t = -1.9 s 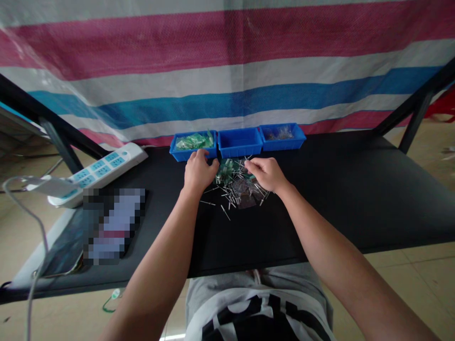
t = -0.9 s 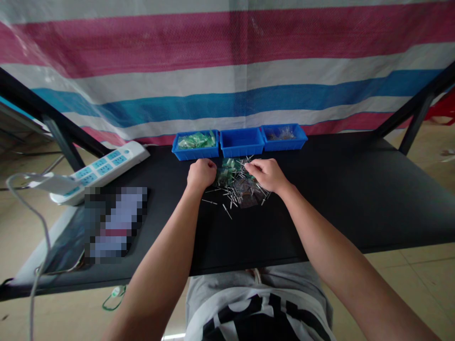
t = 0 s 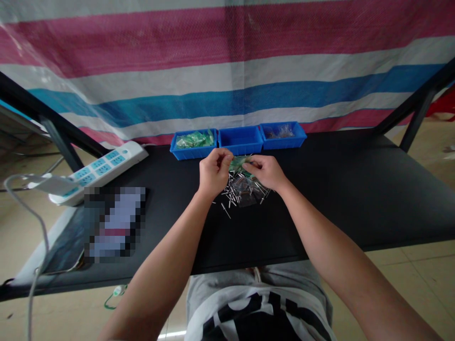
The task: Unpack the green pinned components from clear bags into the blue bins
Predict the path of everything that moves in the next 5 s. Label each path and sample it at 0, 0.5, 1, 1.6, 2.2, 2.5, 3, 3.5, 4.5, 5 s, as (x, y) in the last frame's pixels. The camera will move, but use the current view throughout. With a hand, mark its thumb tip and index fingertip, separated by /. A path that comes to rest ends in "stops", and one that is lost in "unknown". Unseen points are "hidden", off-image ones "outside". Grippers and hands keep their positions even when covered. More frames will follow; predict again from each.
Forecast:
clear bag of green components: (238, 164) (238, 159) (239, 162) (236, 159) (193, 138) (195, 138) (196, 138) stops
left hand: (231, 155)/(231, 158) (234, 167)/(235, 154) (232, 165)/(237, 152) (237, 160)/(234, 162) (193, 146)/(192, 141) (192, 146)/(191, 140) (190, 146)/(186, 138) (192, 149)/(196, 142) (217, 153)/(207, 136) (213, 154)/(211, 141)
right hand: (241, 165)/(241, 166) (246, 161)/(245, 153) (244, 163)/(246, 158) (242, 163)/(245, 165) (242, 166)/(242, 168) (242, 167)/(242, 169) (240, 170)/(240, 173) stops

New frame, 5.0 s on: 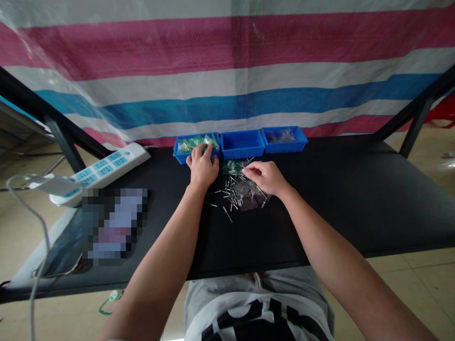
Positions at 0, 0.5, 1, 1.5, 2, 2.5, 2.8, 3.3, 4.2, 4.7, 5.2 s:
clear bag of green components: (232, 168) (232, 168) (232, 168) (232, 168) (232, 168) (235, 169) (235, 171) (236, 172) (243, 167) (247, 170) (244, 164)
left hand: (215, 157)/(213, 144) (214, 158)/(215, 150) (217, 157)/(218, 151) (215, 157)/(217, 148) (215, 158)/(212, 151) (229, 170)/(226, 166) (230, 175)/(230, 164) (232, 179)/(230, 169) (244, 173)/(242, 160) (243, 173)/(246, 176) (246, 169)/(241, 151)
right hand: (242, 171)/(244, 177) (248, 164)/(250, 177) (280, 153)/(292, 138) (280, 156)/(291, 141) (283, 154)/(296, 138) (265, 160)/(262, 154) (263, 162)/(259, 161) (260, 164)/(257, 166) (247, 175)/(246, 170) (250, 171)/(245, 163) (247, 169)/(257, 179)

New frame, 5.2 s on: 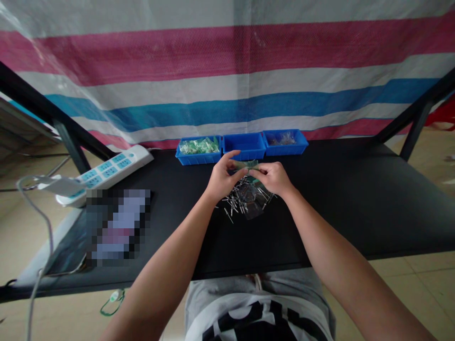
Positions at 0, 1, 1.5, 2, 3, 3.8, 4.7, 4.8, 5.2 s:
clear bag of green components: (245, 166) (233, 157) (198, 146) stops
left hand: (248, 171)/(243, 154) (232, 162)/(225, 154) (190, 150)/(186, 146) (195, 153)/(185, 146) (204, 155)/(204, 150) (213, 157)/(207, 146) (236, 179)/(244, 176) (238, 179)/(243, 177) (239, 179)/(240, 179)
right hand: (248, 171)/(258, 181) (252, 165)/(254, 178) (252, 165)/(254, 178) (251, 166)/(254, 178) (251, 166)/(257, 179) (252, 164)/(255, 177) (257, 166)/(256, 169) (256, 167)/(256, 170) (253, 170)/(252, 173)

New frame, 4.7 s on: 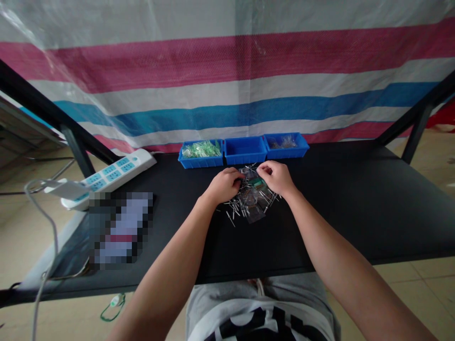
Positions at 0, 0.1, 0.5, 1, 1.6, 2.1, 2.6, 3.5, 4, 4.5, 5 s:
thin metal pin: hidden hidden hidden (248, 172) (250, 170) (230, 147) hidden hidden hidden hidden hidden
left hand: (238, 182)/(245, 179) (239, 182)/(245, 180) (240, 182)/(242, 182) (247, 175)/(248, 173) (246, 174)/(249, 171) (238, 169)/(235, 153) (236, 172)/(233, 153) (242, 183)/(245, 183) (241, 185)/(243, 185) (247, 177)/(247, 176) (246, 173)/(246, 176)
right hand: (258, 169)/(258, 172) (258, 170)/(257, 173) (254, 173)/(254, 176) (249, 173)/(250, 181) (253, 169)/(250, 171) (254, 167)/(252, 171) (252, 169)/(252, 173) (252, 171)/(252, 176) (251, 172)/(251, 177) (250, 174)/(251, 181) (250, 174)/(250, 173)

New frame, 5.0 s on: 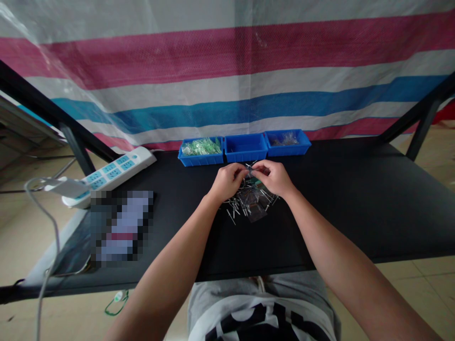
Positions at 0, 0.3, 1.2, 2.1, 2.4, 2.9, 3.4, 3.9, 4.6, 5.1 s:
thin metal pin: (250, 170) (250, 168) (225, 158) hidden hidden hidden hidden hidden hidden hidden
thin metal pin: hidden hidden hidden hidden hidden hidden (247, 167) (249, 166) (240, 152) hidden
left hand: (247, 171)/(246, 173) (248, 172)/(247, 170) (224, 160)/(225, 158) (238, 169)/(234, 152) (241, 179)/(247, 173) (243, 181)/(246, 181) (244, 168)/(244, 171) (246, 162)/(246, 166) (242, 166)/(240, 157) (239, 168)/(231, 150)
right hand: (251, 172)/(251, 171) (253, 170)/(252, 173) (252, 173)/(251, 173) (252, 174)/(251, 176) (253, 173)/(252, 175) (252, 173)/(251, 176) (249, 171)/(251, 181) (251, 169)/(250, 174) (254, 167)/(253, 165) (253, 171)/(252, 174)

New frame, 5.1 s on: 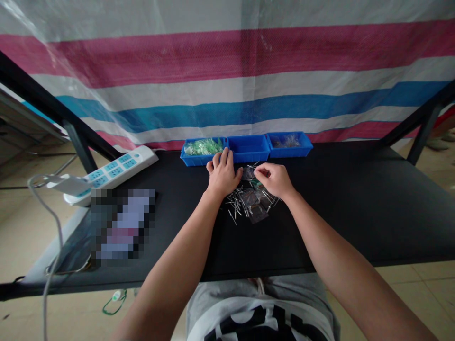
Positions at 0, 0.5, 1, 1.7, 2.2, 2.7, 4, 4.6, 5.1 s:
thin metal pin: hidden hidden hidden (249, 171) (250, 168) (251, 168) (229, 145) hidden hidden
left hand: (241, 169)/(233, 150) (240, 169)/(235, 153) (239, 182)/(254, 183) (242, 173)/(248, 174) (246, 169)/(248, 164) (250, 167)/(249, 174) (245, 165)/(234, 148) (239, 173)/(245, 171) (244, 181)/(243, 182)

